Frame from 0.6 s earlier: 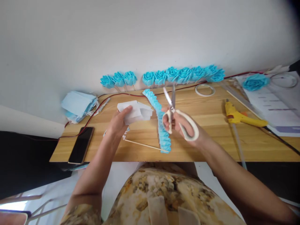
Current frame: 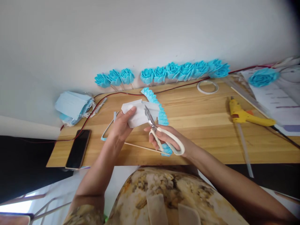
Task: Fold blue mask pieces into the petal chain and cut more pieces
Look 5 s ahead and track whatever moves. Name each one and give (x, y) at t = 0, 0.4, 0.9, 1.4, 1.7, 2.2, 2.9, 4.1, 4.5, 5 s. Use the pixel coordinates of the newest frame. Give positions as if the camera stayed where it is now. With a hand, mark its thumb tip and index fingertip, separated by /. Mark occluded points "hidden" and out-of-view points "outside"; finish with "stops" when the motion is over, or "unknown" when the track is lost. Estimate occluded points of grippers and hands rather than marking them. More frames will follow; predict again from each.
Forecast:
white-handled scissors: (154, 127) (155, 125) (153, 127) (151, 128) (150, 129) (148, 137) stops
folded white mask fabric: (136, 113) (138, 117) (134, 118) (134, 120) (132, 122) (124, 114) (131, 121) (133, 127) (134, 129) (134, 130)
left hand: (137, 107)/(138, 105) (140, 111)/(139, 109) (137, 113)/(136, 110) (142, 117)/(138, 113) (138, 118)/(135, 116) (128, 109)/(125, 109) (131, 116)/(132, 114) (139, 125)/(136, 122) stops
right hand: (155, 132)/(145, 132) (152, 130)/(152, 135) (151, 133)/(152, 136) (150, 133)/(152, 139) (149, 134)/(148, 139) (148, 142)/(141, 143) (147, 143)/(141, 140) (145, 142)/(145, 142) (145, 142)/(146, 145) (146, 143)/(147, 146)

